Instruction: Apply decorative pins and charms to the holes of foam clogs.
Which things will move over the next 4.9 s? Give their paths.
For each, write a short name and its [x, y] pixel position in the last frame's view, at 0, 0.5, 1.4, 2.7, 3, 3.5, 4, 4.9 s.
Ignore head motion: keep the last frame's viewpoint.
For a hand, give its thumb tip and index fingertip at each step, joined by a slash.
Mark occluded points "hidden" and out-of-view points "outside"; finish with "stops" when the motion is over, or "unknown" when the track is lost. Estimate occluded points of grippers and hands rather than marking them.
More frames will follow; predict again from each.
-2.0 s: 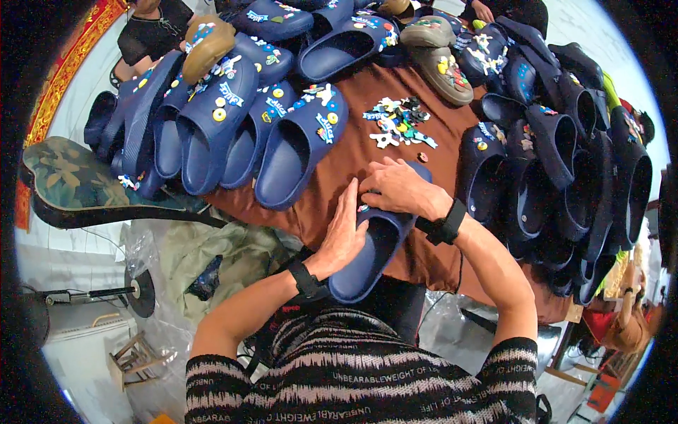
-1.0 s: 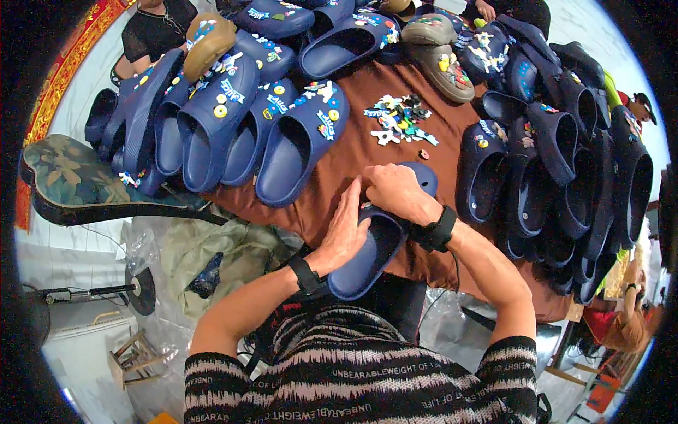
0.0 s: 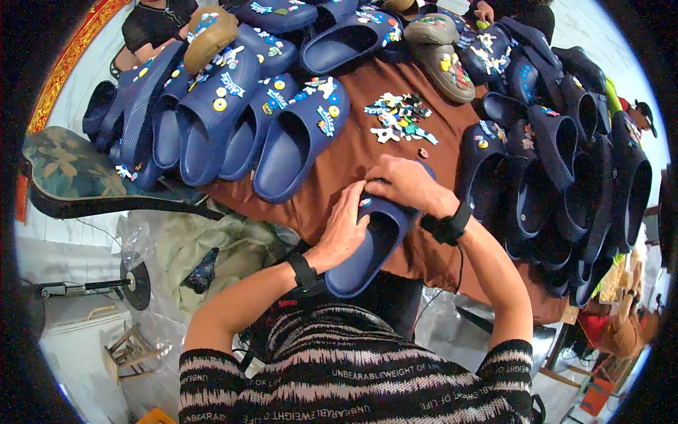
navy foam clog: [375, 230] [376, 230] [379, 227] [378, 230] [378, 229] [365, 223] [370, 222] [376, 216]
left hand: [363, 216]/[363, 183] [365, 219]/[360, 177] [362, 219]/[372, 188] [362, 220]/[352, 179] [360, 216]/[359, 182] [344, 217]/[357, 188] [351, 221]/[356, 188] [361, 216]/[364, 182]
right hand: [370, 186]/[371, 178] [367, 191]/[372, 179] [411, 137]/[409, 136] [359, 206]/[360, 196] [364, 185]/[368, 177] [390, 149]/[395, 147] [413, 132]/[413, 132] [390, 127]/[390, 118]

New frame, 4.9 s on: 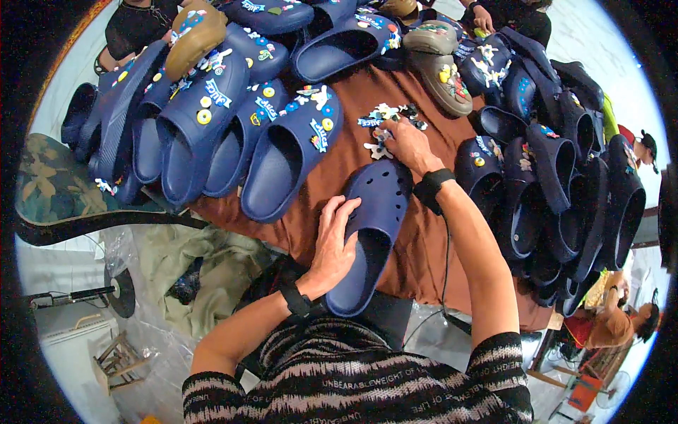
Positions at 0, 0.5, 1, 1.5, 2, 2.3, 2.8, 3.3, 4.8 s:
white cartoon figure charm: hidden hidden hidden hidden [411, 156] [411, 162] [399, 180] stops
right hand: [383, 138]/[382, 128] [388, 142]/[386, 128] [400, 131]/[404, 130] [415, 139]/[416, 145] [413, 153]/[409, 157] [414, 164]/[412, 162] [409, 184]/[407, 175] [411, 193]/[401, 181] [433, 150]/[437, 149]

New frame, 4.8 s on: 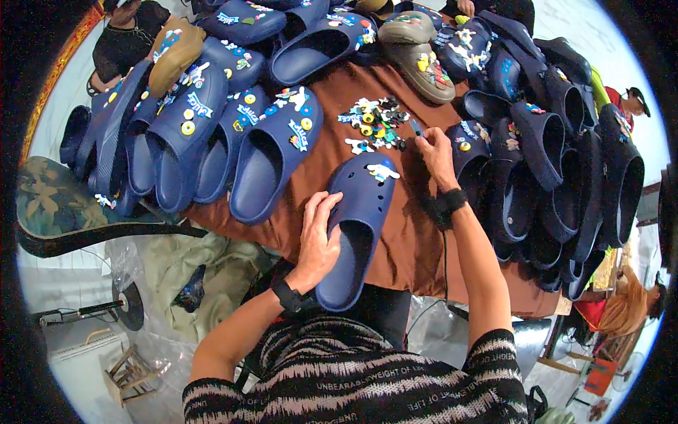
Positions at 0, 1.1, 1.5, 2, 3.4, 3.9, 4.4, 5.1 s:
blue and white lettering charm: [416, 129] [374, 180] stops
left hand: [334, 228]/[337, 195] [333, 229]/[337, 196] [333, 229]/[337, 195] [334, 228]/[336, 195] [369, 222]/[366, 199] stops
right hand: [416, 139]/[421, 138] [395, 199]/[387, 187] [386, 203]/[385, 199] [386, 175]/[379, 162] [381, 127]/[384, 117] [374, 113]/[373, 104] [376, 146]/[375, 139] [374, 161]/[376, 152]

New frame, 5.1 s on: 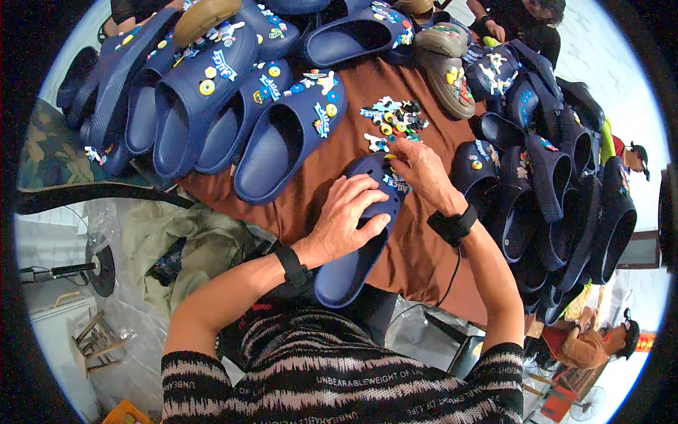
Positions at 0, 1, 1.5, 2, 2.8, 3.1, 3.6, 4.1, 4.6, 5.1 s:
round yellow charm: [390, 157] hidden hidden [386, 170] [381, 169] [382, 167] stops
right hand: [393, 162]/[396, 154] [390, 166]/[389, 163] [386, 170]/[390, 170] [388, 172]/[385, 164] [380, 164]/[383, 154] [379, 173]/[380, 152] [376, 149]/[384, 147] [376, 165]/[376, 152] [418, 139]/[420, 137] [399, 132]/[403, 120]

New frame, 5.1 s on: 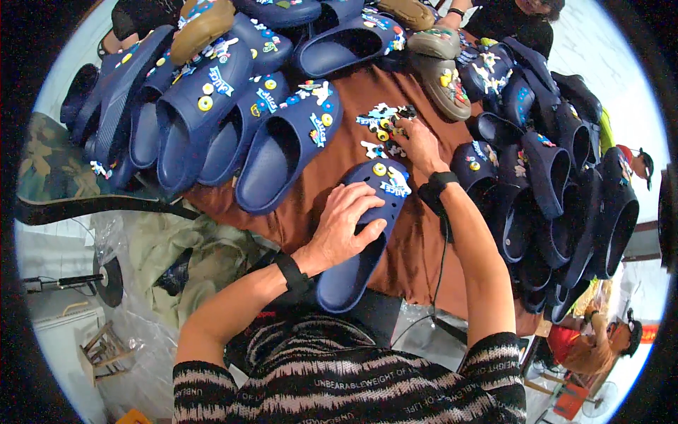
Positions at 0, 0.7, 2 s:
right hand: [394, 137]/[397, 125] [411, 133]/[410, 121] [372, 164]/[374, 158]

